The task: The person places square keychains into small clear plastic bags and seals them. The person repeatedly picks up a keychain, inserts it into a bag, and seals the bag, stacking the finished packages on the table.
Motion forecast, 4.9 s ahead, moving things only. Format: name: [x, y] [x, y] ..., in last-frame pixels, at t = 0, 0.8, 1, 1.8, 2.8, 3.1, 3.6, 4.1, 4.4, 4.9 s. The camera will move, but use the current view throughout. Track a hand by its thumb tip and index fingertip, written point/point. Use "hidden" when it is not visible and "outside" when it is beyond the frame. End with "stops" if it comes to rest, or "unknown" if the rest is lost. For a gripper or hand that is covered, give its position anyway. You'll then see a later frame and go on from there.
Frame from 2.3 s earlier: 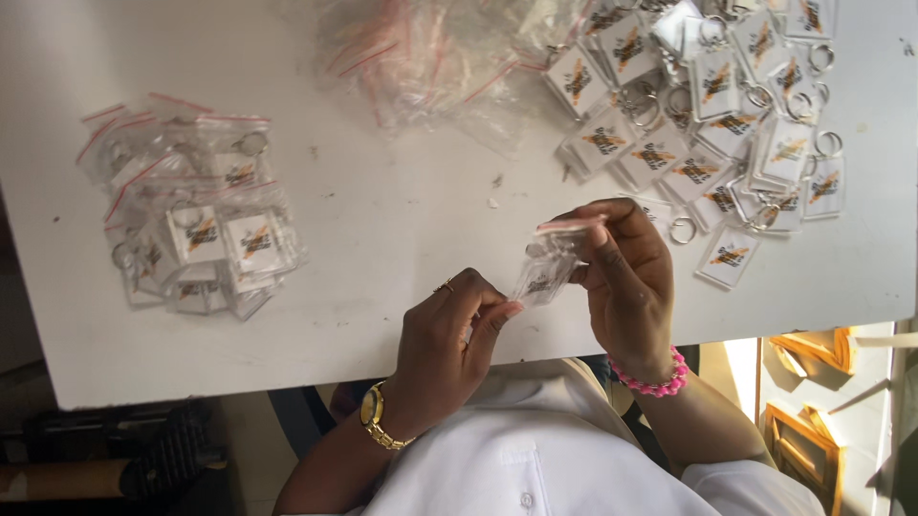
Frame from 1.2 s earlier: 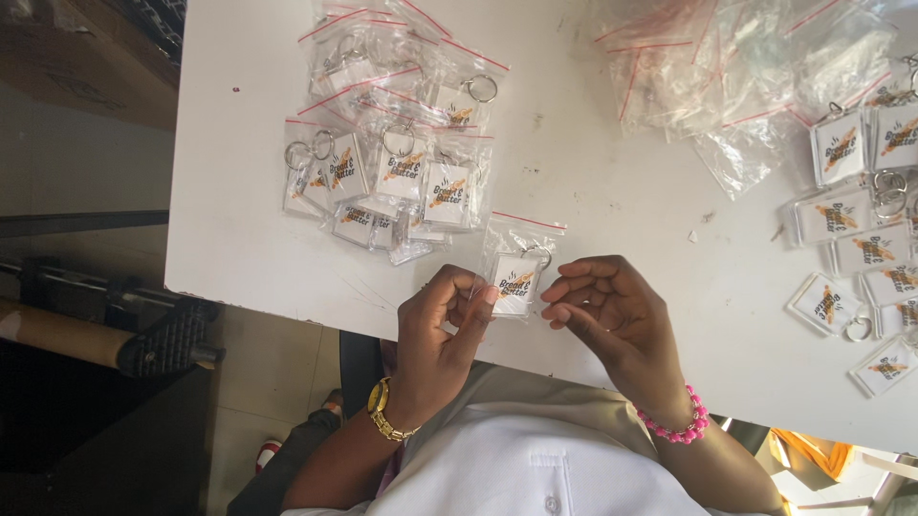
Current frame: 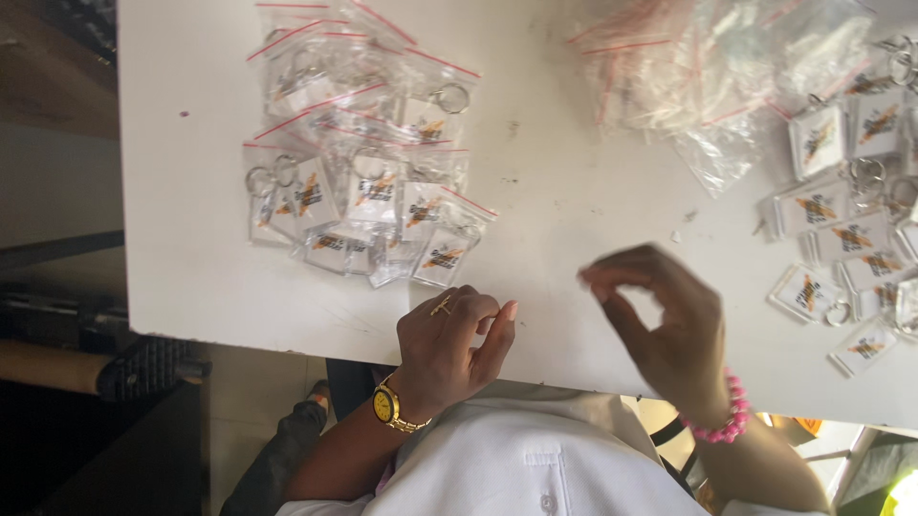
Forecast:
small clear zip bag: hidden [736, 159] [744, 228] [713, 268] [781, 357] [784, 355] [785, 346] stops
small clear zip bag: hidden [721, 153] [733, 214] [752, 270] stops
left hand: [509, 304]/[493, 321] [597, 315]/[580, 314] [632, 313]/[624, 298] [684, 288]/[669, 255] [808, 365]/[797, 349] [817, 357]/[806, 354] [811, 360]/[804, 347] [802, 350]/[804, 349] [779, 334]/[788, 336] [785, 344]/[801, 341]
right hand: [599, 281]/[589, 284] [769, 172]/[761, 166] [788, 227]/[802, 214] [791, 294]/[822, 277] [800, 359]/[799, 352] [793, 358]/[793, 358] [784, 351]/[787, 350] [782, 352]/[790, 359] [815, 353]/[796, 355] [757, 351]/[805, 338]

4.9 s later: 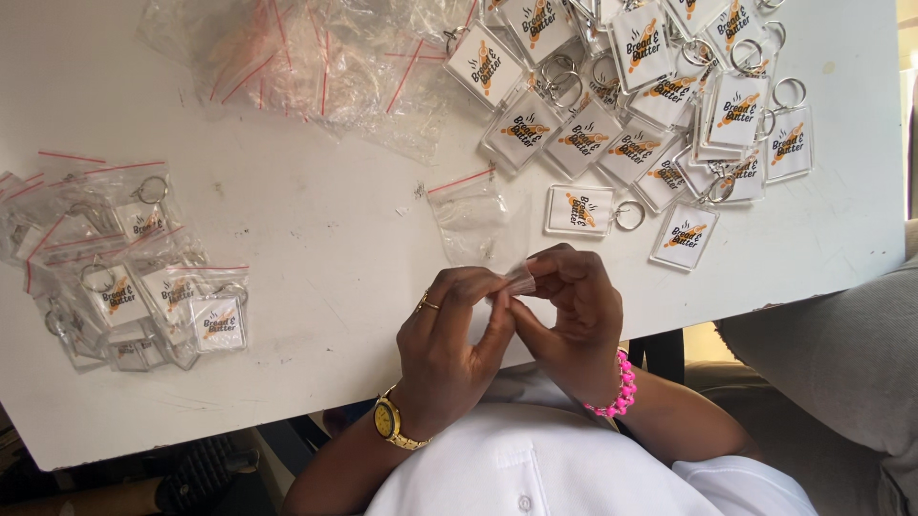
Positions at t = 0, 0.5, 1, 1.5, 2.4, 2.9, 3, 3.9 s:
small clear zip bag: [509, 287] [462, 276] [471, 279] [500, 290] [506, 268] [544, 316] [548, 328] [534, 372]
square acrylic keychain: [579, 211] [579, 211] [582, 236] [541, 330] [509, 268] [544, 316] [548, 332] [537, 376]
left hand: [497, 291]/[502, 283] [464, 276]/[463, 265] [472, 268]/[472, 268] [493, 288]/[497, 286] [518, 293]/[522, 282] [530, 327]/[535, 322] [534, 330]/[540, 326] [515, 370]/[518, 366]
right hand: [505, 302]/[534, 272] [590, 232]/[609, 176] [592, 237]/[608, 242] [556, 308]/[549, 329] [549, 320]/[553, 268] [563, 316]/[553, 289] [569, 306]/[564, 313] [540, 362]/[548, 370]

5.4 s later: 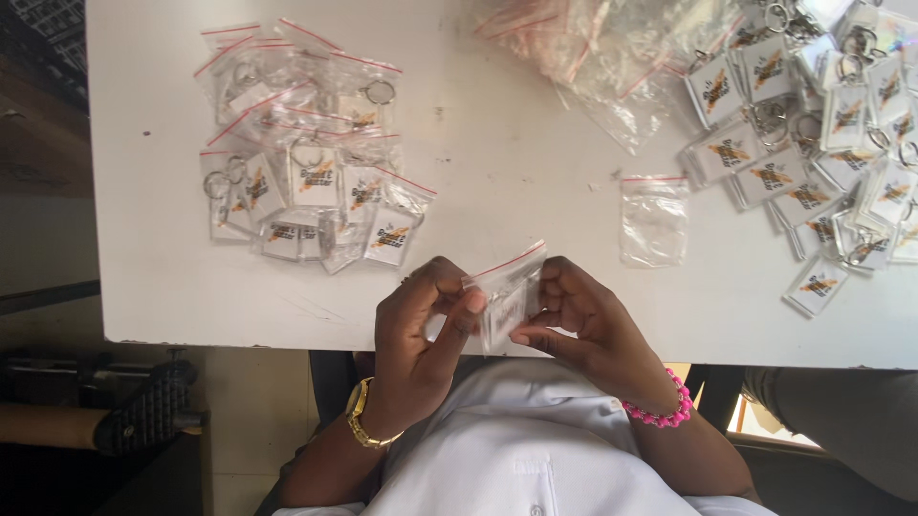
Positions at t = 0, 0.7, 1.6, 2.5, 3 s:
small clear zip bag: [508, 294] [400, 250] [283, 177] [307, 164] [358, 180]
square acrylic keychain: [509, 308] [413, 265] [297, 184] [317, 178] [360, 197]
left hand: [477, 293]/[479, 308] [386, 283]/[380, 283] [284, 218]/[287, 218] [374, 222]/[367, 201] [571, 256]/[572, 233]
right hand: [512, 337]/[512, 291] [436, 286]/[433, 302] [380, 281]/[365, 221] [477, 288]/[458, 271] [656, 252]/[685, 227]

